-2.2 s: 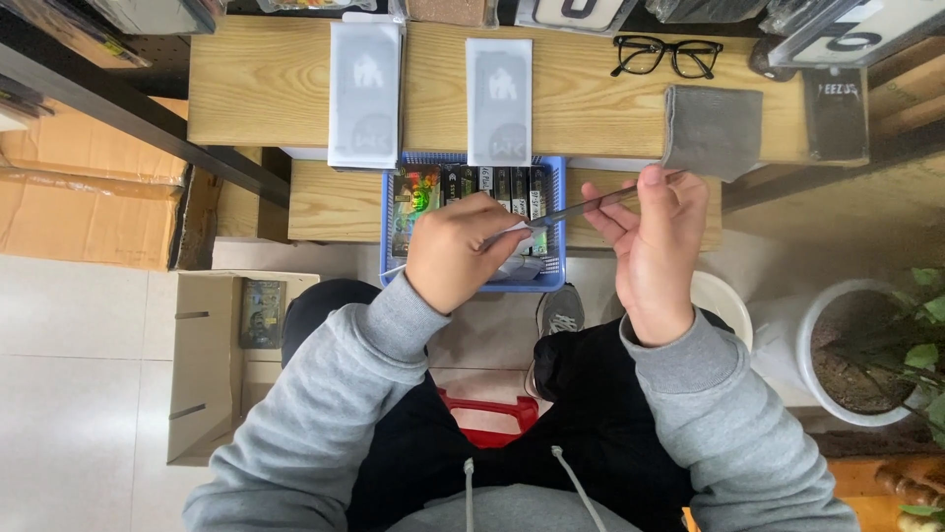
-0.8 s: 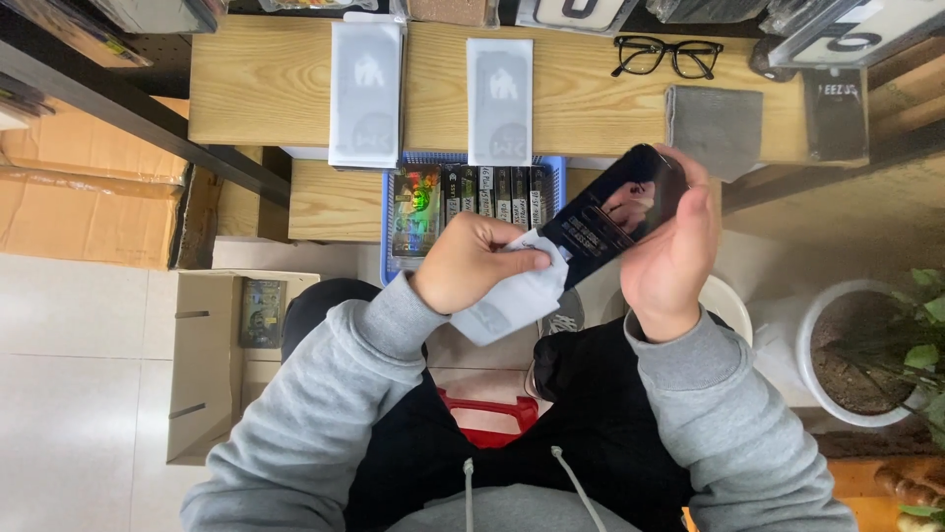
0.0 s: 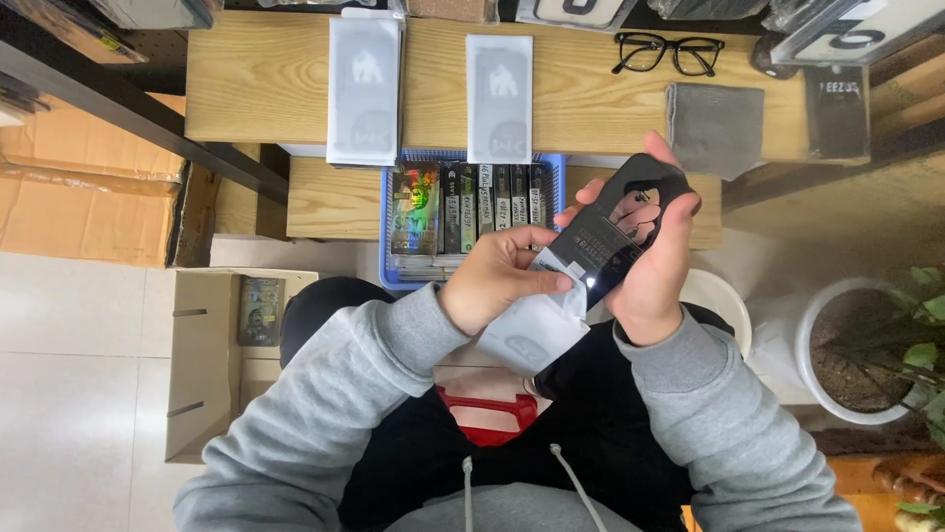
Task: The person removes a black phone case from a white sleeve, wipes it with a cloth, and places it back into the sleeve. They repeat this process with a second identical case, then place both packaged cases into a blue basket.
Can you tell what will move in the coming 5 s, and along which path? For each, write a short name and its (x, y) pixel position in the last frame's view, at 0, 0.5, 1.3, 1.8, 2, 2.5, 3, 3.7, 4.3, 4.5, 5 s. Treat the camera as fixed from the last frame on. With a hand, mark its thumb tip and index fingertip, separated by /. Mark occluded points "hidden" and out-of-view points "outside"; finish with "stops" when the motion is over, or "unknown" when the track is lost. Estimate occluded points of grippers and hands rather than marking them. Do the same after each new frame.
black glass screen protector with gorilla print: (617, 231) (627, 229) (617, 225) (650, 209) (641, 211) (643, 217) (613, 250) (608, 254) (649, 228) (644, 228) (622, 237)
white translucent sleeve: (534, 319) (533, 319) (533, 314) (535, 286) (537, 284) (524, 266) (514, 249) (512, 255) (523, 263) (531, 287) (537, 295)
left hand: (576, 287)/(574, 247) (569, 301)/(571, 263) (571, 301)/(573, 258) (559, 286)/(558, 244) (558, 286)/(557, 243) (543, 264)/(547, 225) (531, 234)/(527, 200) (519, 241)/(507, 188) (537, 258)/(534, 215) (549, 281)/(550, 239) (552, 298)/(555, 248)
right hand: (698, 195)/(649, 142) (727, 190)/(673, 133) (710, 179)/(653, 134) (765, 173)/(709, 117) (749, 170)/(689, 119) (744, 160)/(672, 121) (660, 195)/(590, 166) (652, 248)/(586, 183) (758, 203)/(678, 134) (746, 198)/(666, 131) (698, 190)/(610, 147)

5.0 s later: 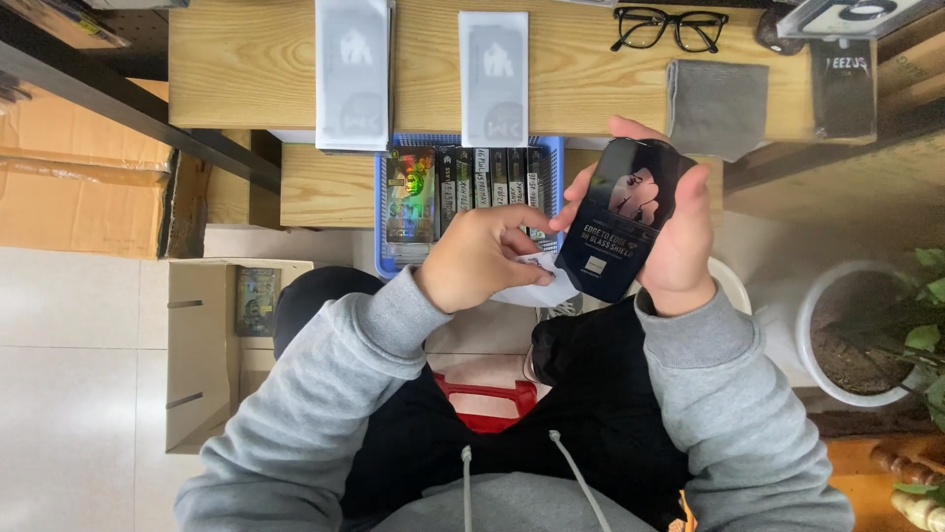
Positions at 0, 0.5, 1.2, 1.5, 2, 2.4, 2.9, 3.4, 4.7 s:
black glass screen protector with gorilla print: (622, 220) (607, 208) (554, 218) hidden hidden hidden hidden hidden hidden
white translucent sleeve: (534, 282) (554, 306) (531, 301) (513, 278) (507, 280) (525, 255) (521, 256) (490, 222) (437, 319)
left hand: (550, 285)/(553, 233) (568, 286)/(569, 248) (563, 247)/(548, 207) (542, 222)/(518, 179) (533, 218)/(510, 180) (551, 229)/(546, 213) (551, 242)/(537, 220) (500, 169)/(491, 175) (429, 245)/(435, 267)
right hand: (702, 170)/(609, 126) (688, 156)/(598, 114) (591, 180)/(530, 168) (523, 234)/(523, 183) (523, 246)/(527, 203) (550, 215)/(561, 188) (558, 220)/(556, 206) (492, 263)/(490, 215) (444, 348)/(471, 395)

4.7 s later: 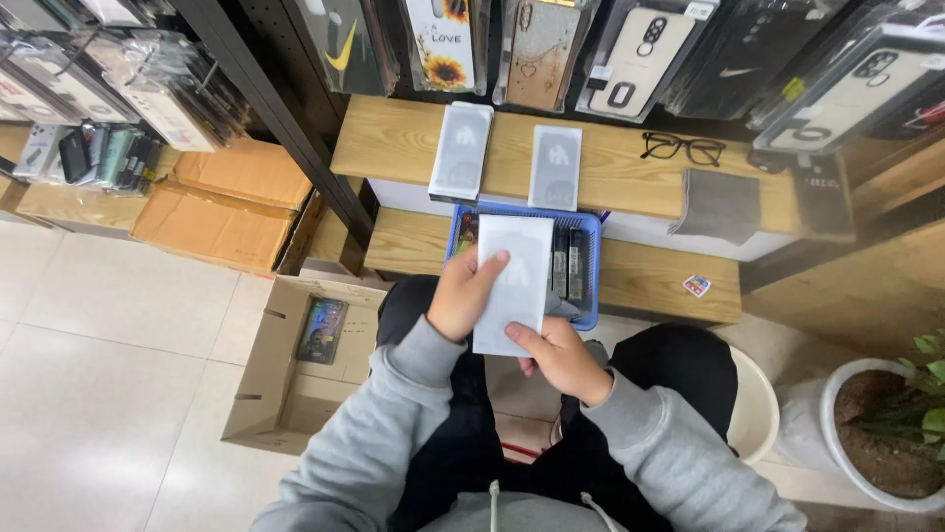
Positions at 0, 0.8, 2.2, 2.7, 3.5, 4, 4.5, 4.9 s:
white translucent sleeve: (512, 284) (461, 144) stops
black glass screen protector with gorilla print: hidden hidden hidden hidden (534, 169) (536, 167) (598, 237) (670, 222)
white translucent sleeve: (555, 167) (554, 165) (541, 194) (532, 240) (531, 241) (535, 245) (576, 314) (581, 338)
left hand: (507, 248)/(507, 266) (446, 167)/(428, 128) (519, 174)/(528, 174) (521, 183)/(571, 208) (530, 196)/(567, 220) (542, 210)/(564, 223) (589, 294)/(615, 280) (575, 325)/(623, 325)
right hand: (507, 324)/(522, 367) (553, 188)/(587, 194) (565, 240)/(565, 240) (529, 280)/(524, 292) (524, 286)/(525, 302) (529, 289)/(527, 295) (629, 214)/(569, 198) (753, 174)/(706, 171)

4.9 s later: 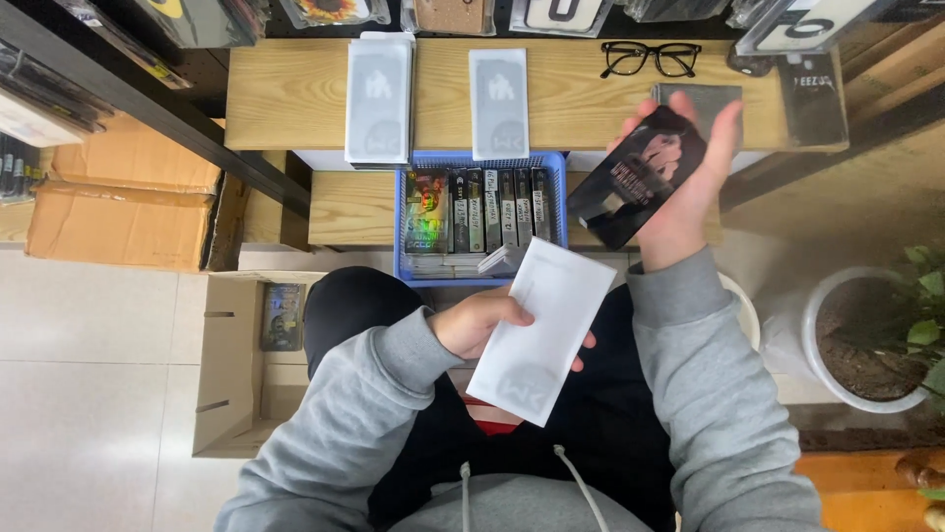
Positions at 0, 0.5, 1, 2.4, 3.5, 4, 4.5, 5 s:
black glass screen protector with gorilla print: (636, 176) (528, 280) (486, 263) (269, 208) (355, 252) (388, 249) (395, 251) (438, 235)
white translucent sleeve: (542, 330) (517, 328) (484, 280) (273, 215) (366, 261) (398, 252) (398, 254) (439, 238)
left hand: (530, 324)/(589, 308) (498, 247)/(573, 285) (440, 202)/(529, 227) (156, 190)/(236, 116) (255, 211)/(346, 173) (292, 204)/(394, 168) (298, 205)/(414, 176) (365, 165)/(487, 179)
right hand: (737, 105)/(678, 103) (572, 179)/(518, 197) (569, 195)/(518, 177) (522, 211)/(499, 222) (507, 233)/(491, 239) (497, 252)/(487, 255) (477, 262)/(470, 270) (511, 225)/(491, 227)

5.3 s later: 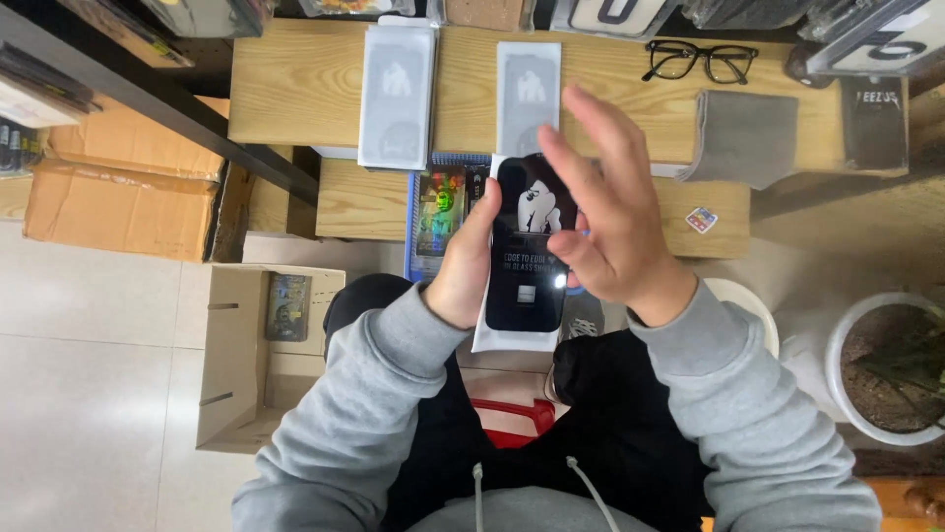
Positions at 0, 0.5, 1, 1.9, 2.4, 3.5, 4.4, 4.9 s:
black glass screen protector with gorilla print: (530, 244) (495, 225) (514, 259) (516, 259) (517, 258) (537, 275) (526, 266) (516, 261)
white translucent sleeve: (521, 266) (493, 246) (505, 274) (506, 274) (505, 273) (517, 294) (514, 285) (501, 281)
left hand: (495, 177)/(573, 202) (447, 163)/(521, 160) (477, 196)/(537, 178) (474, 196)/(547, 188) (484, 195)/(556, 199) (515, 222)/(586, 251) (491, 207)/(562, 236) (482, 170)/(545, 189)
right hand: (562, 243)/(543, 134) (503, 324)/(469, 245) (527, 313)/(485, 237) (521, 339)/(480, 264) (542, 324)/(524, 229) (579, 280)/(567, 187) (572, 266)/(567, 165) (517, 326)/(477, 245)

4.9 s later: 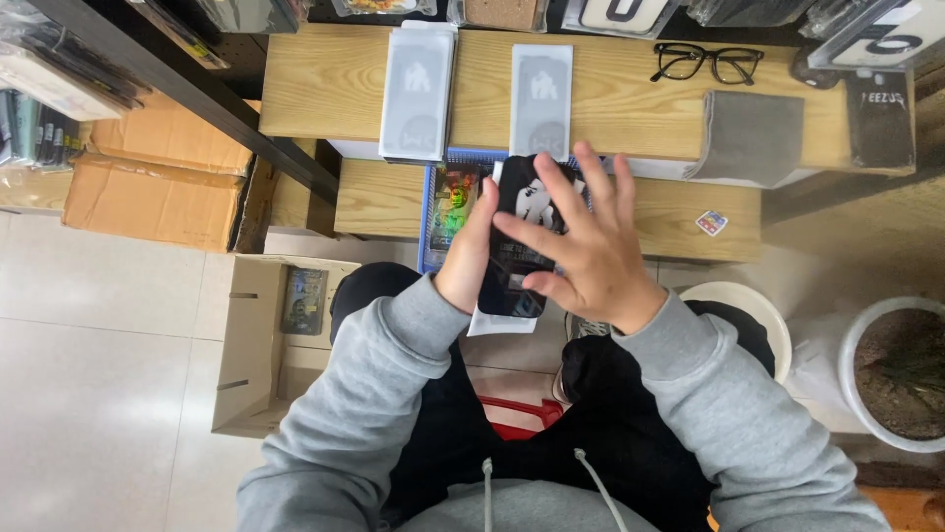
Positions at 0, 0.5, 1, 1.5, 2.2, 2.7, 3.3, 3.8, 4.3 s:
black glass screen protector with gorilla print: (527, 236) (540, 247) (523, 228) (461, 185) (461, 187) (491, 200) (476, 199) (506, 233) (554, 266)
white translucent sleeve: (512, 256) (525, 263) (518, 242) (467, 205) (475, 218) (490, 230) (482, 229) (501, 254) (531, 254)
left hand: (497, 148)/(556, 170) (507, 189)/(580, 220) (490, 166)/(537, 176) (406, 142)/(499, 133) (393, 144)/(430, 108) (433, 153)/(464, 124) (415, 150)/(459, 123) (501, 177)/(509, 144) (593, 276)/(568, 176)
right hand: (527, 295)/(491, 219) (583, 231)/(571, 141) (553, 247)/(559, 151) (543, 315)/(510, 231) (534, 316)/(521, 238) (521, 347)/(496, 279) (528, 345)/(509, 273) (535, 352)/(506, 281) (598, 247)/(575, 171)

